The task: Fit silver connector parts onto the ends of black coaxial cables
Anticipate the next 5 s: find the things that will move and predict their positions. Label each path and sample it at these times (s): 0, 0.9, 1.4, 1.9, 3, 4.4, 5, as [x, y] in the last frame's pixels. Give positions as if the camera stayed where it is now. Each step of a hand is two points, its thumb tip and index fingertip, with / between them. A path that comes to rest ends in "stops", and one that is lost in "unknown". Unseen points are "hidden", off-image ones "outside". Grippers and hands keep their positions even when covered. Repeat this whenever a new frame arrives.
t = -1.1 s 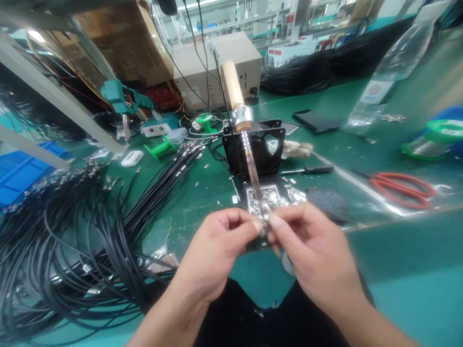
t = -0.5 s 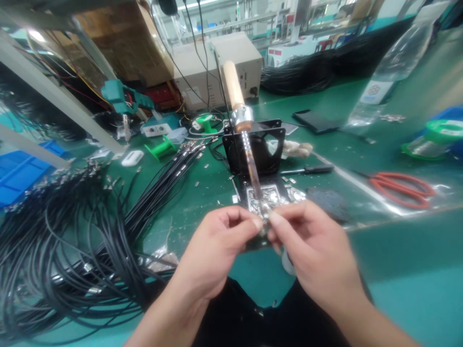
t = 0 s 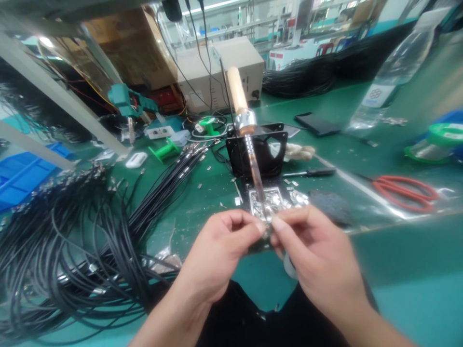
black coaxial cable: [261, 228] [264, 253] [267, 267] [265, 271] [263, 268] [259, 226] [260, 227]
small silver connector: [269, 226] [273, 250] [275, 263] [274, 269] [272, 266] [267, 223] [268, 224]
left hand: [275, 224]/[268, 236] [280, 256]/[269, 261] [283, 271]/[272, 273] [276, 277]/[269, 276] [273, 270]/[272, 286] [255, 224]/[264, 231] [255, 226]/[263, 232]
right hand: [273, 219]/[276, 230] [277, 242]/[281, 254] [279, 253]/[282, 266] [276, 258]/[282, 271] [274, 260]/[282, 275] [273, 218]/[276, 227] [274, 219]/[277, 227]

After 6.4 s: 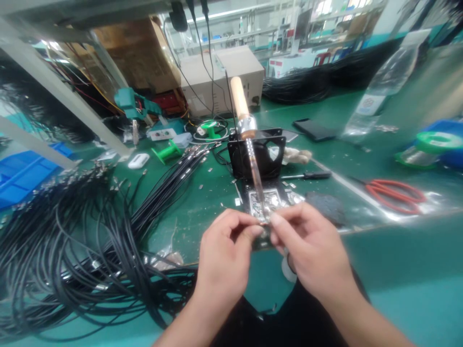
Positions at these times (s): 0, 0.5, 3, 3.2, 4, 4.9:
black coaxial cable: [260, 226] [259, 225] [250, 336] [264, 312] [263, 248] [259, 225]
small silver connector: [267, 222] [267, 221] [265, 334] [278, 310] [273, 243] [267, 221]
left hand: [254, 224]/[259, 229] [254, 224]/[259, 229] [243, 326]/outside [254, 304]/[261, 326] [258, 245]/[265, 255] [253, 223]/[260, 229]

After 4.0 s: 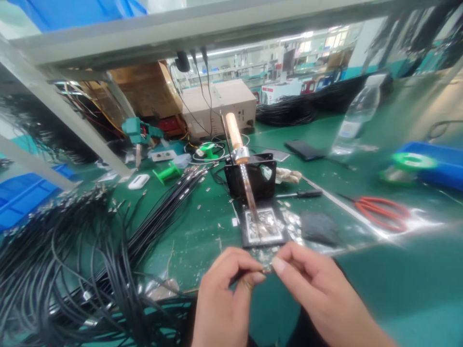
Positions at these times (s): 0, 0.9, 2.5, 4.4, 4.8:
black coaxial cable: [261, 272] [257, 248] [257, 276] [254, 303] [255, 304]
small silver connector: [271, 267] [264, 243] hidden hidden hidden
left hand: [256, 269]/[263, 280] [251, 245]/[258, 252] [253, 274]/[257, 285] [250, 306]/[257, 295] [252, 307]/[257, 298]
right hand: [270, 258]/[279, 282] [266, 236]/[269, 258] [307, 237]/[304, 244] unknown

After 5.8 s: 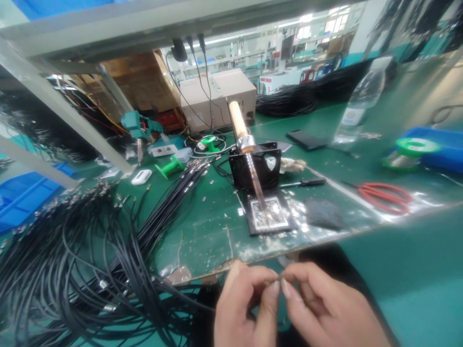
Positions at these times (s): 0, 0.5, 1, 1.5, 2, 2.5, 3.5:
black coaxial cable: [278, 280] [276, 259] [269, 237] [268, 233] [269, 233] [266, 249] [272, 283]
left hand: [271, 280]/[277, 290] [270, 263]/[272, 258] [264, 239]/[265, 241] [264, 236]/[265, 238] [264, 237]/[264, 238] [264, 250]/[263, 254] [268, 285]/[267, 295]
right hand: [288, 283]/[285, 290] [288, 262]/[279, 260] [282, 232]/[275, 242] [281, 226]/[273, 235] [281, 229]/[272, 238] [278, 251]/[272, 255] [280, 281]/[270, 282]

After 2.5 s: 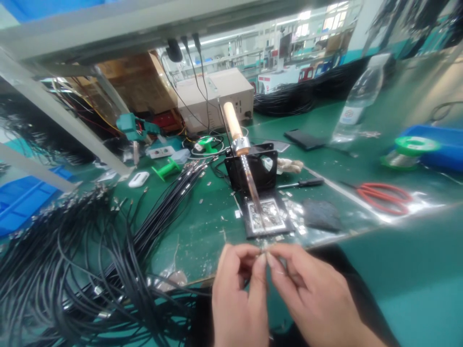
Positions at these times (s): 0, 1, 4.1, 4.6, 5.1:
black coaxial cable: [263, 254] [268, 289] hidden [236, 269] [230, 252]
dark gray abrasive pad: [322, 214] [322, 214] [325, 210] [278, 274] [267, 248]
left hand: [260, 255]/[260, 258] [264, 291]/[263, 302] unknown
right hand: [274, 256]/[268, 260] [275, 288]/[266, 288] [341, 206]/[345, 204] [292, 267]/[296, 264] [273, 230]/[272, 233]

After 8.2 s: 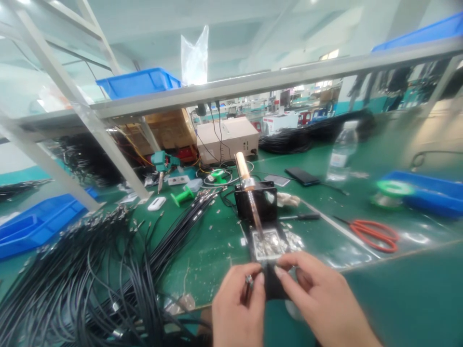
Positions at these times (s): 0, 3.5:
black coaxial cable: [247, 285] [284, 319]
dark gray abrasive pad: [273, 281] [320, 250]
left hand: [259, 272]/[263, 271] [292, 337]/[289, 325]

